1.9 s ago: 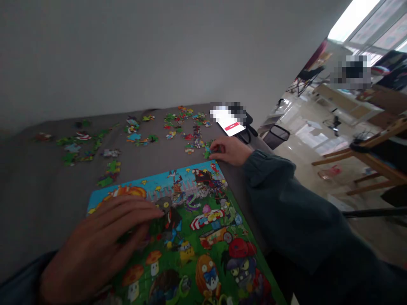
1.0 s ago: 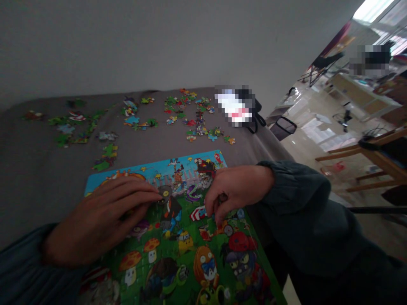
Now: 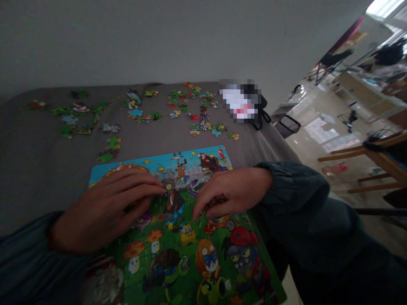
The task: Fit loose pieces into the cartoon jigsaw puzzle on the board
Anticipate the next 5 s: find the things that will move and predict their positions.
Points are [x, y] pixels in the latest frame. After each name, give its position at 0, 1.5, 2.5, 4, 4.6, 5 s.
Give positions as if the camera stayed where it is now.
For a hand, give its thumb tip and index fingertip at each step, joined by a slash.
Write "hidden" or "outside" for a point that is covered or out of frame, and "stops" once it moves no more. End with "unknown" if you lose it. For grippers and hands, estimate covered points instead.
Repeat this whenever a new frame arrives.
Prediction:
small green jigsaw piece: [199, 215] [191, 220] [190, 208] [189, 206] [189, 207] [187, 204]
right hand: [206, 222]/[192, 224] [196, 228]/[189, 226] [197, 218]/[190, 206] [205, 230]/[189, 204] [210, 234]/[189, 207] [205, 225]/[190, 204]

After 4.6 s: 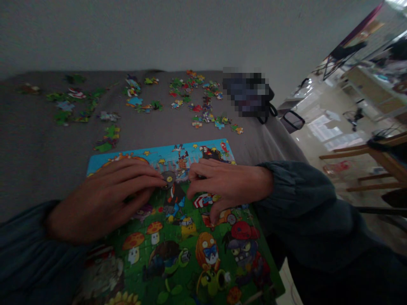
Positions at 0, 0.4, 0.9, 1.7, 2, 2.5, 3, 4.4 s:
right hand: [210, 228]/[190, 200] [206, 218]/[190, 197] [230, 114]/[226, 93] [235, 110]/[243, 83] [233, 105]/[245, 86] [230, 100]/[252, 81] [231, 100]/[250, 83] [258, 93]/[261, 76]

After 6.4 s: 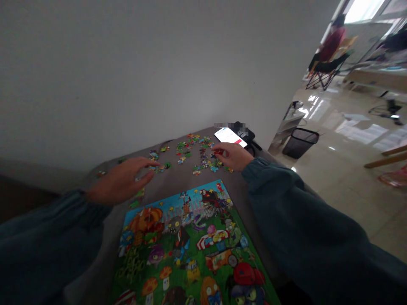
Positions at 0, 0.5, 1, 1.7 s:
left hand: [157, 175]/[159, 169] [195, 149]/[195, 144] [189, 152]/[188, 149] [186, 148]/[184, 145]

